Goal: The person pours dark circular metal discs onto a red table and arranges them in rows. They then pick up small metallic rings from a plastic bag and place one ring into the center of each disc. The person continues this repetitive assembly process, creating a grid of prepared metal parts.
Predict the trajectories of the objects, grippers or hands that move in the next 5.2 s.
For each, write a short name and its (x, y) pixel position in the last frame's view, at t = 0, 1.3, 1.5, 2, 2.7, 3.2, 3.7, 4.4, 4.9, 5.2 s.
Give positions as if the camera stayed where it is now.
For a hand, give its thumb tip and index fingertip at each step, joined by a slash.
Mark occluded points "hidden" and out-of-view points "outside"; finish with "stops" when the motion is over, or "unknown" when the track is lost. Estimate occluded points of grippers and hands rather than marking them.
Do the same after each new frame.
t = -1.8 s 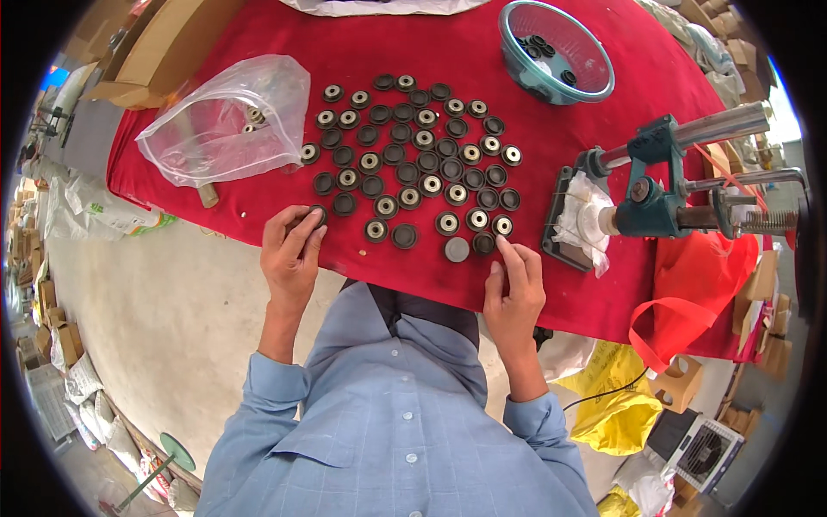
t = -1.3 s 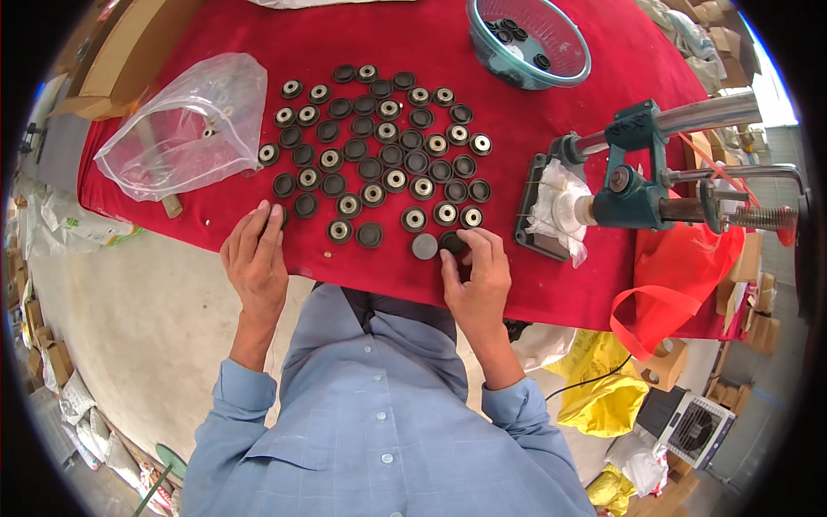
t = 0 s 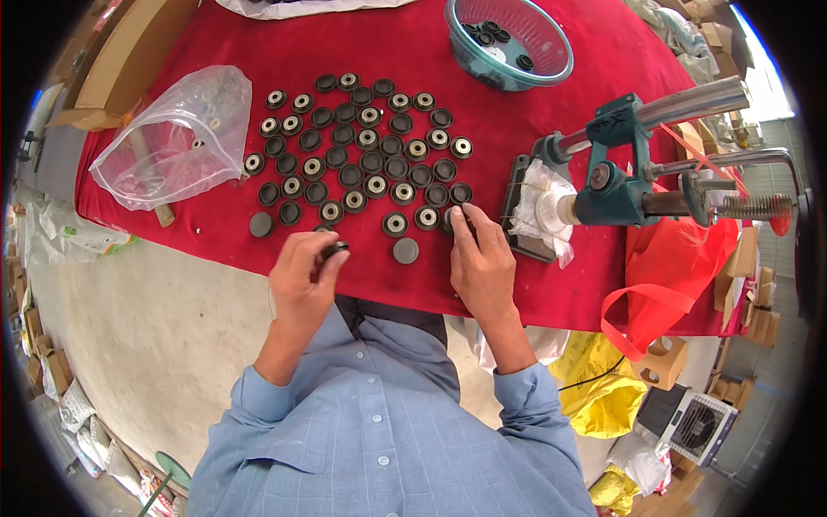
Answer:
dark round cap: (332, 251) (328, 228) (328, 230) (327, 234) stops
dark round cap: (460, 194) (460, 194) (460, 194) (443, 211) (430, 215) stops
dark round cap: (289, 213) (289, 213) (289, 213) (289, 213) (292, 211) (304, 213) (333, 209) (334, 208) (335, 210) (342, 215)
dark round cap: (437, 195) (437, 195) (437, 195) (437, 195) (437, 195) (437, 195) (437, 194) (393, 222) (397, 225) (397, 228)
left hand: (339, 253)/(332, 235) (328, 252)/(335, 231) (329, 251)/(334, 230) (332, 258)/(338, 237) (300, 223)/(287, 202) (315, 225)/(299, 202) (330, 213)/(333, 202) (336, 231)/(336, 218) (336, 241)/(338, 216) (338, 248)/(344, 224)
right hand: (460, 240)/(457, 209) (461, 265)/(464, 218) (466, 210)/(479, 177) (447, 211)/(447, 197) (439, 246)/(431, 222) (444, 208)/(453, 190) (439, 190)/(447, 176) (410, 253)/(396, 229) (412, 263)/(400, 234) (420, 241)/(411, 210)

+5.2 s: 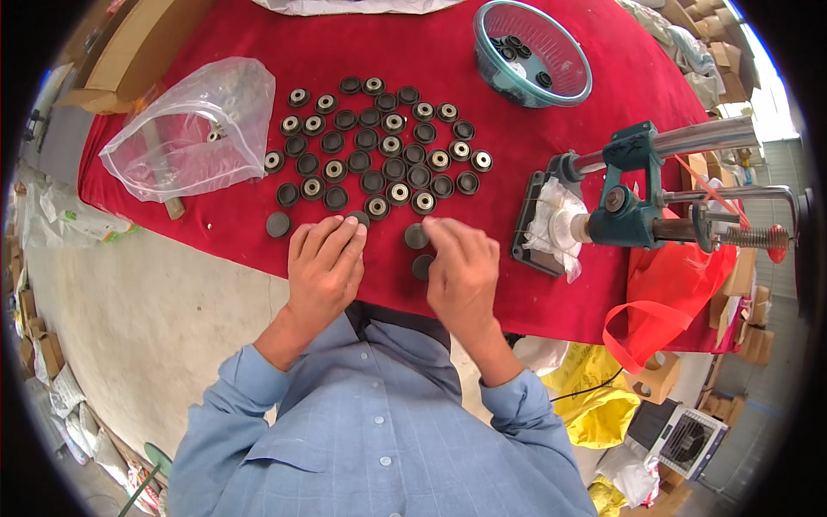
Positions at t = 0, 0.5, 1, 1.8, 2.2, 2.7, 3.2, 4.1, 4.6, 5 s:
dark round cap: (442, 186) (446, 187) (422, 196) (418, 204) stops
dark round cap: (335, 198) (335, 198) (335, 197) (375, 208) (375, 205) (374, 207) (377, 208) (378, 215) stops
dark round cap: (468, 182) (468, 182) (468, 182) (468, 182) (468, 182) (463, 185) (479, 157) (483, 161) hidden hidden
dark round cap: (372, 182) (372, 182) (372, 182) (372, 182) (372, 182) (372, 182) (372, 182) (370, 178) (400, 186) (402, 189)
dark round cap: (419, 176) (419, 176) (419, 176) (419, 176) (419, 176) (419, 176) (419, 176) (417, 174) (467, 152) (436, 158)
left hand: (352, 253)/(360, 229) (352, 250)/(363, 230) (328, 216)/(331, 188) (369, 217)/(375, 200) (376, 224)/(382, 208) (369, 232)/(379, 207) (376, 235)/(380, 209) (372, 189)/(369, 172) (395, 210)/(403, 190) (395, 226)/(399, 201)
right hand: (435, 250)/(429, 219) (442, 196)/(448, 174) (428, 209)/(428, 198) (418, 237)/(420, 211) (436, 228)/(434, 202) (457, 193)/(467, 179) (485, 164)/(485, 151) (413, 184)/(420, 168) (459, 160)/(467, 146) (442, 164)/(441, 153)

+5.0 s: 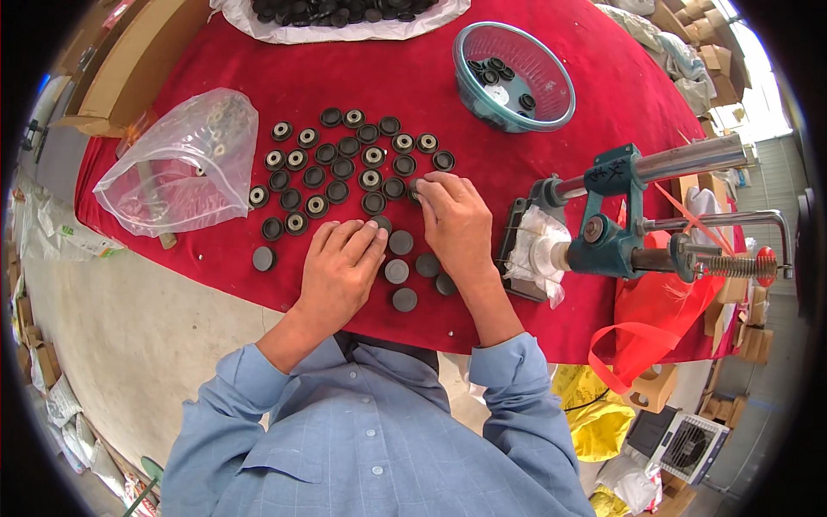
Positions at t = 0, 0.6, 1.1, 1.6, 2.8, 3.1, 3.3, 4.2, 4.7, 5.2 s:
dark round cap: (443, 160) (443, 160) (447, 161) (437, 181) stops
dark round cap: (373, 203) (372, 201) (371, 204) (373, 207) (370, 209) (370, 211) (370, 212) (368, 213) (348, 182) (356, 175)
dark round cap: (393, 187) (393, 187) (393, 187) (393, 187) (393, 187) (393, 187) (393, 187) (395, 192) (410, 136) (402, 140)
dark round cap: (403, 165) (403, 165) (403, 165) (403, 165) (406, 166) (441, 132) (426, 137) stops
left hand: (378, 257)/(382, 233) (377, 209)/(368, 192) (375, 207)/(366, 190) (375, 210)/(365, 192) (371, 216)/(365, 196) (373, 218)/(366, 200) (373, 218)/(365, 199) (371, 221)/(361, 202) (353, 191)/(349, 173) (356, 187)/(356, 170)
right hand: (424, 196)/(423, 185) (436, 204)/(430, 181) (444, 167)/(451, 153) (446, 191)/(443, 180) (402, 168)/(415, 149) (438, 134)/(441, 122) (434, 142)/(430, 132) (398, 198)/(403, 181) (410, 139)/(409, 127) (406, 147)/(403, 134)

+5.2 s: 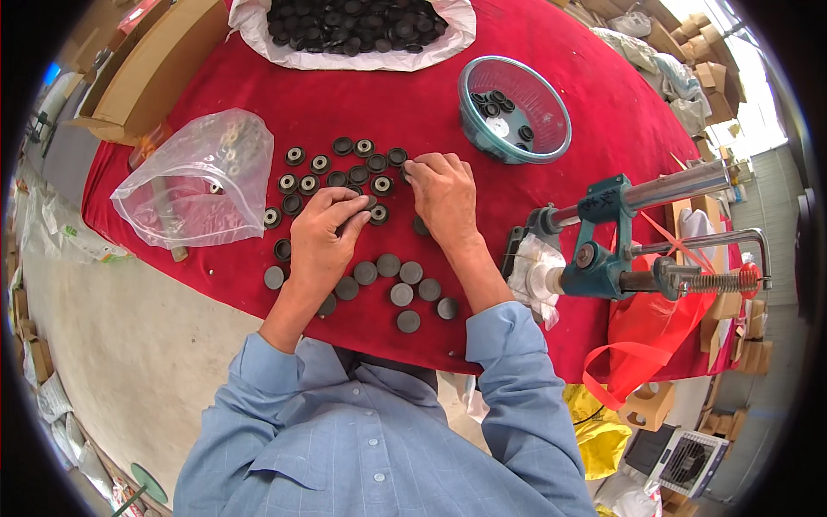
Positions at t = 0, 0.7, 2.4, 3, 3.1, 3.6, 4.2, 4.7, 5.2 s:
dark round cap: (283, 249) (283, 249) (290, 248) (302, 245) (306, 243) (301, 240) (306, 242) stops
dark round cap: hidden hidden (350, 216) (351, 225) (340, 219) (323, 231) stops
dark round cap: (350, 194) (350, 194) (350, 194) (350, 194) (350, 194) (350, 194) (350, 194) (348, 195) (398, 165)
left hand: (365, 214)/(366, 197) (368, 217)/(370, 200) (300, 256)/(289, 233) (307, 247)/(302, 232) (308, 250)/(304, 235) (299, 254)/(293, 246) (302, 259)/(297, 250) (308, 267)/(311, 246) (307, 281)/(314, 249)
right hand: (412, 177)/(409, 164) (415, 194)/(408, 172) (355, 200)/(355, 179) (354, 228)/(355, 213) (345, 226)/(346, 213) (344, 240)/(328, 224) (348, 257)/(331, 229) (347, 205)/(351, 189) (376, 175)/(380, 158)

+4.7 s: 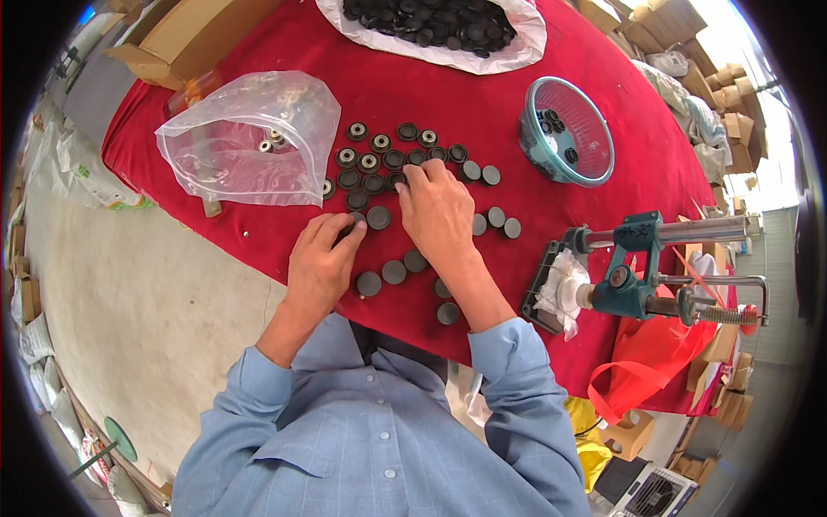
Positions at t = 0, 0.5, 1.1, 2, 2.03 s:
dark round cap: (398, 181) (455, 162) (444, 173) stops
left hand: (353, 245)/(362, 224) (347, 259)/(363, 227) (324, 209)/(330, 167) (341, 180)/(334, 161) (337, 179)/(330, 157)
right hand: (402, 191)/(410, 175) (438, 167)/(446, 152) (447, 179)/(444, 174) (443, 206)/(439, 179) (440, 204)/(437, 178)

